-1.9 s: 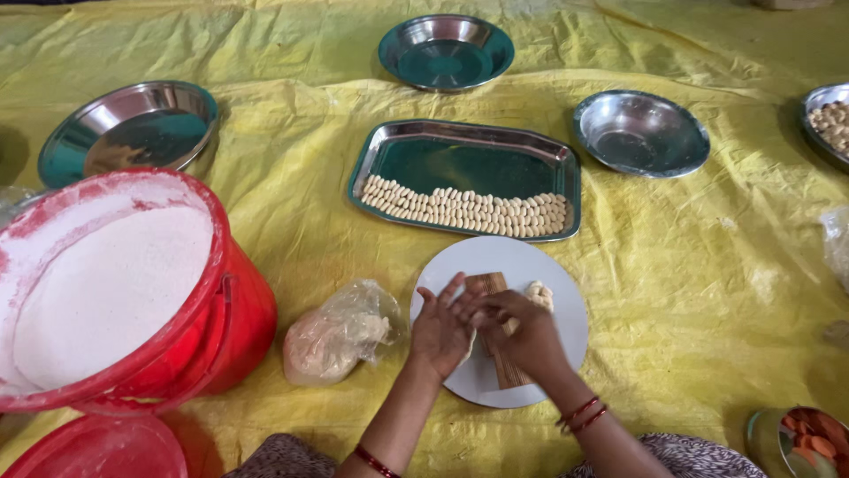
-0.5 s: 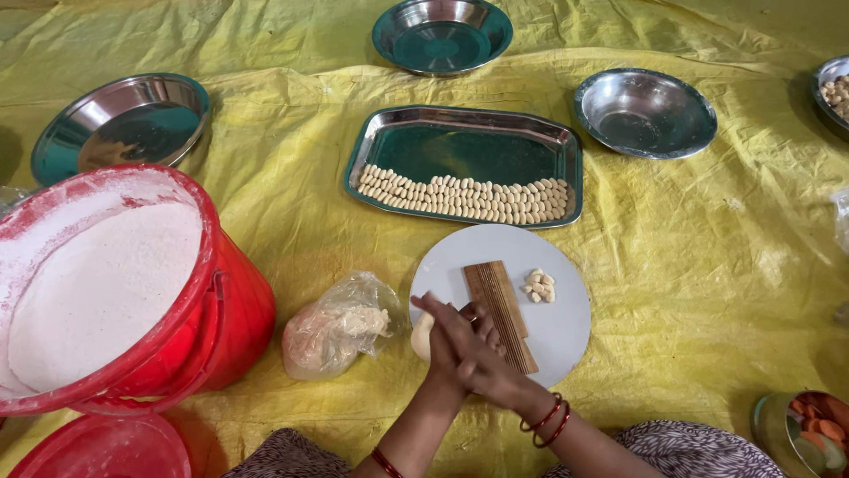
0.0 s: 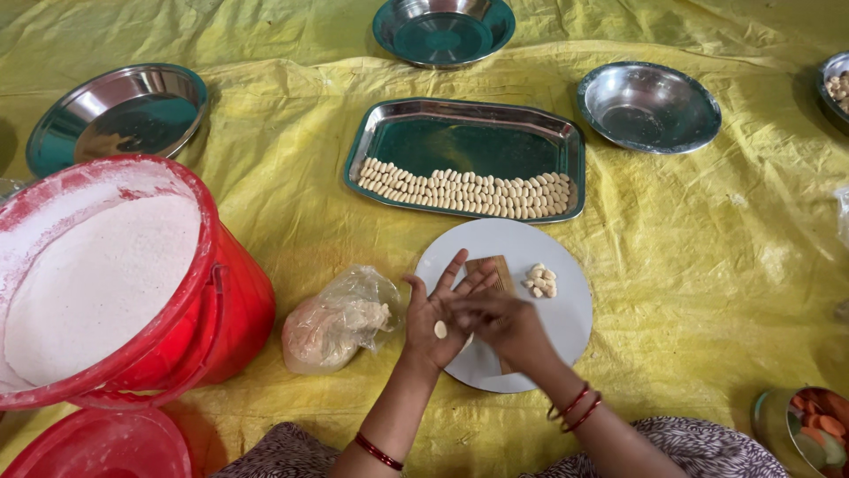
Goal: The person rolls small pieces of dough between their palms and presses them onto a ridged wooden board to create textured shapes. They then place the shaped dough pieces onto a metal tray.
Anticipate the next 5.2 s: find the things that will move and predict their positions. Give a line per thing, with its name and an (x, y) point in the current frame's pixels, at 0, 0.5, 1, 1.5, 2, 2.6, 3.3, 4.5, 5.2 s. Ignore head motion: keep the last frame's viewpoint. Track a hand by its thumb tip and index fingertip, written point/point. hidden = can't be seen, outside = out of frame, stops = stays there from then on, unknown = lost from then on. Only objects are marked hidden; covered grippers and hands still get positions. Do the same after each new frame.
small dough piece: (440, 329) (529, 271) (492, 289) (485, 290) (488, 273) (512, 237) (513, 244) stops
left hand: (402, 274)/(465, 257) (489, 324)/(489, 293) (487, 363)/(475, 321) (477, 331)/(474, 284) (486, 345)/(474, 275) (493, 353)/(475, 280) (481, 324)/(476, 269) (455, 285)/(501, 268) (453, 277)/(496, 296)
right hand: (467, 326)/(457, 308) (530, 272)/(527, 263) (493, 291)/(495, 282) (488, 291)/(490, 283) (488, 273)/(492, 240) (513, 240)/(518, 233) (550, 290)/(554, 274) (455, 334)/(449, 269) (449, 363)/(426, 292)

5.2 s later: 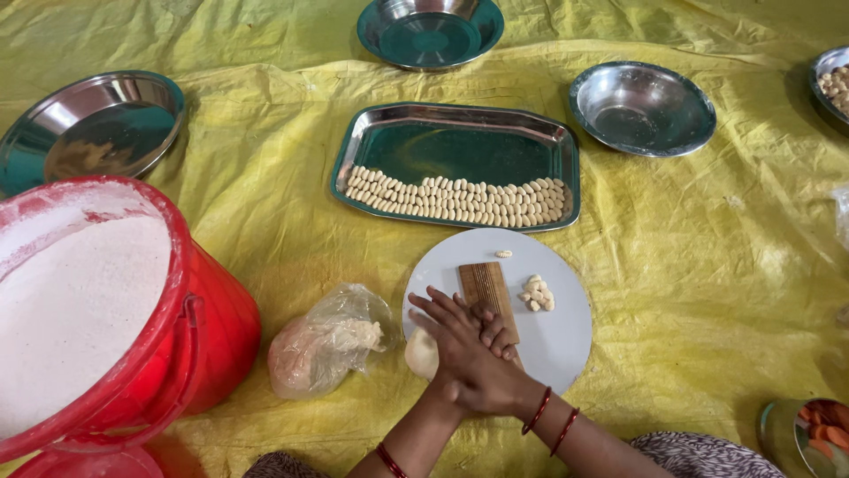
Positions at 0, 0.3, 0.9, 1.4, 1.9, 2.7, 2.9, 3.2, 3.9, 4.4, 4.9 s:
small dough piece: hidden (463, 334) (498, 292) (497, 310) (494, 300) (489, 286) (497, 277) (516, 263) stops
left hand: (444, 291)/(489, 311) (408, 283)/(475, 267) (499, 327)/(480, 286) (495, 348)/(469, 288) (488, 336)/(472, 289) (485, 341)/(473, 301) (485, 347)/(469, 296) (486, 340)/(470, 289) (488, 330)/(471, 292) (491, 274)/(530, 265) (493, 290)/(508, 262)
right hand: (441, 391)/(415, 312) (460, 338)/(453, 294) (497, 295)/(499, 284) (496, 309)/(498, 300) (496, 312)/(498, 303) (490, 277)/(494, 273) (494, 278)/(498, 269) (529, 255)/(532, 248) (564, 305)/(574, 299) (494, 350)/(484, 283) (471, 359)/(475, 270)

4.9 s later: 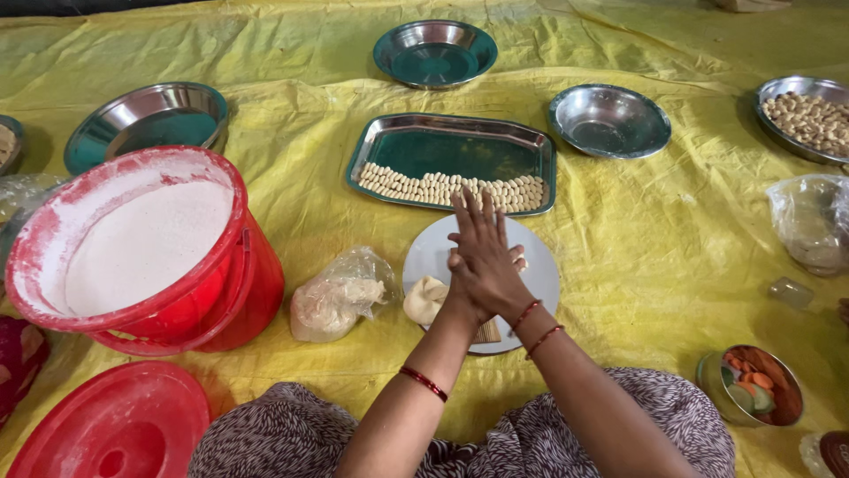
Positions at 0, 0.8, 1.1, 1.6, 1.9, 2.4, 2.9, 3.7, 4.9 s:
small dough piece: hidden hidden (466, 291) (503, 270) (495, 267) (481, 263) (468, 259) (498, 228) (498, 228)
left hand: (468, 240)/(483, 225) (465, 234)/(485, 256) (419, 249)/(477, 234) (464, 297)/(461, 265) (470, 317)/(459, 259) (469, 317)/(457, 260) (465, 320)/(457, 261) (466, 316)/(453, 261) (494, 274)/(489, 264)
right hand: (442, 268)/(450, 210) (434, 278)/(424, 231) (470, 272)/(465, 251) (503, 277)/(503, 271) (474, 281)/(475, 275) (468, 272)/(475, 250) (472, 264)/(476, 258) (522, 254)/(520, 248) (538, 267)/(532, 265)

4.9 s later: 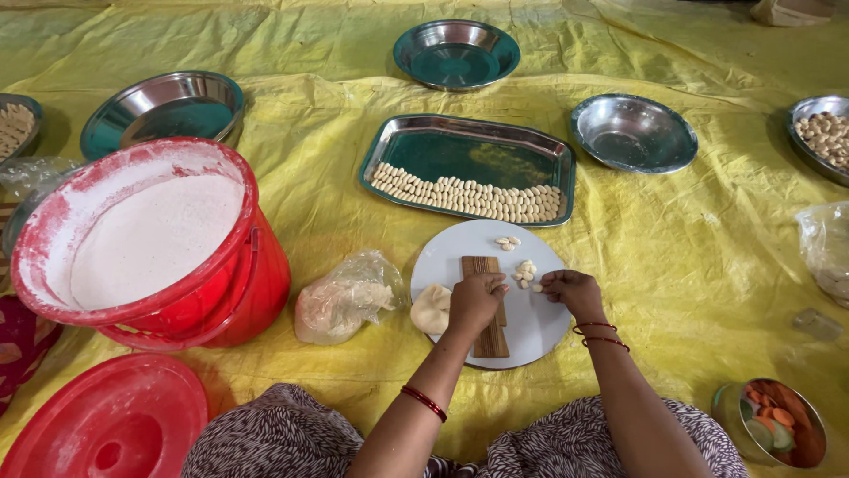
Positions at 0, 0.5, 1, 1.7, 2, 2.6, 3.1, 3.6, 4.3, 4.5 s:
small dough piece: (537, 287) hidden hidden hidden hidden (482, 297) (504, 294) (494, 283) (481, 269) (513, 246)
left hand: (507, 289)/(502, 278) (494, 255)/(534, 256) (454, 264)/(494, 245) (451, 254)/(487, 242) (468, 245)/(520, 252) (444, 244)/(497, 240) (481, 328)/(469, 263) (479, 322)/(465, 267) stops
right hand: (551, 282)/(546, 280) (488, 273)/(486, 227) (461, 288)/(465, 229) (448, 301)/(439, 255) (447, 296)/(448, 244) (487, 307)/(489, 290) (501, 298)/(506, 289) (486, 289)/(487, 279) (483, 272)/(489, 266) (513, 253)/(517, 253)

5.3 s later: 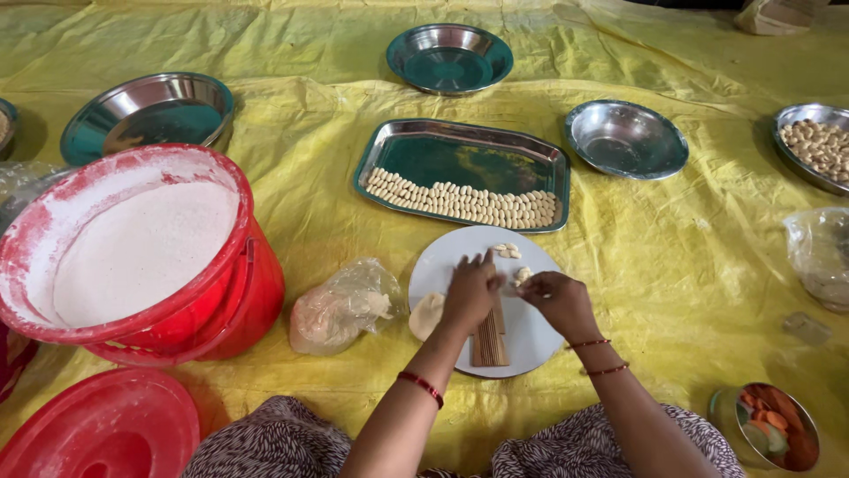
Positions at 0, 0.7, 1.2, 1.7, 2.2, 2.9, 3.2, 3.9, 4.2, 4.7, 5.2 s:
small dough piece: (519, 283) hidden hidden hidden (484, 316) hidden hidden (478, 282) (489, 246) (489, 246) hidden
left hand: (501, 280)/(493, 259) (473, 266)/(511, 244) (459, 264)/(505, 252) (452, 258)/(486, 289) (436, 263)/(480, 251) (471, 312)/(466, 278) (471, 316)/(469, 286) (469, 307)/(470, 286) (468, 305)/(466, 292) (469, 308)/(464, 291) (472, 319)/(466, 284)
right hand: (522, 295)/(529, 287) (460, 316)/(460, 248) (456, 287)/(466, 227) (457, 304)/(449, 256) (486, 324)/(491, 308) (487, 305)/(488, 301) (484, 304)/(484, 293) (482, 281)/(490, 266) (519, 248)/(523, 240) (521, 261)/(521, 252) (485, 218)/(475, 220)

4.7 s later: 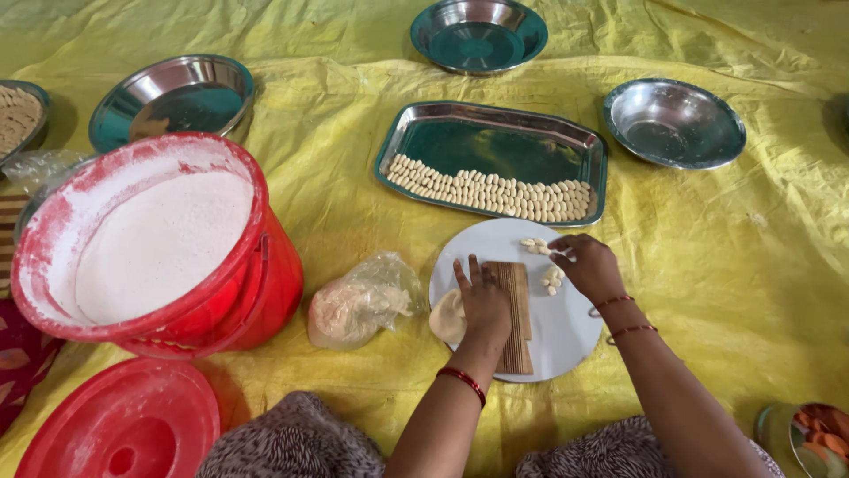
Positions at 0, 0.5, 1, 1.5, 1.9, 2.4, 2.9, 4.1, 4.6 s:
left hand: (497, 307)/(492, 289) (501, 319)/(494, 282) (495, 328)/(490, 285) (495, 321)/(492, 295) (502, 311)/(498, 277) (510, 305)/(501, 275) (510, 293)/(514, 264) (503, 272)/(552, 254) (501, 265)/(568, 279)
right hand: (554, 258)/(554, 248) (514, 210)/(503, 212) (513, 217)/(506, 220) (524, 222)/(522, 224) (565, 264)/(563, 264) (552, 308)/(567, 301) (536, 303)/(549, 302) (509, 330)/(516, 258) (518, 329)/(502, 263)

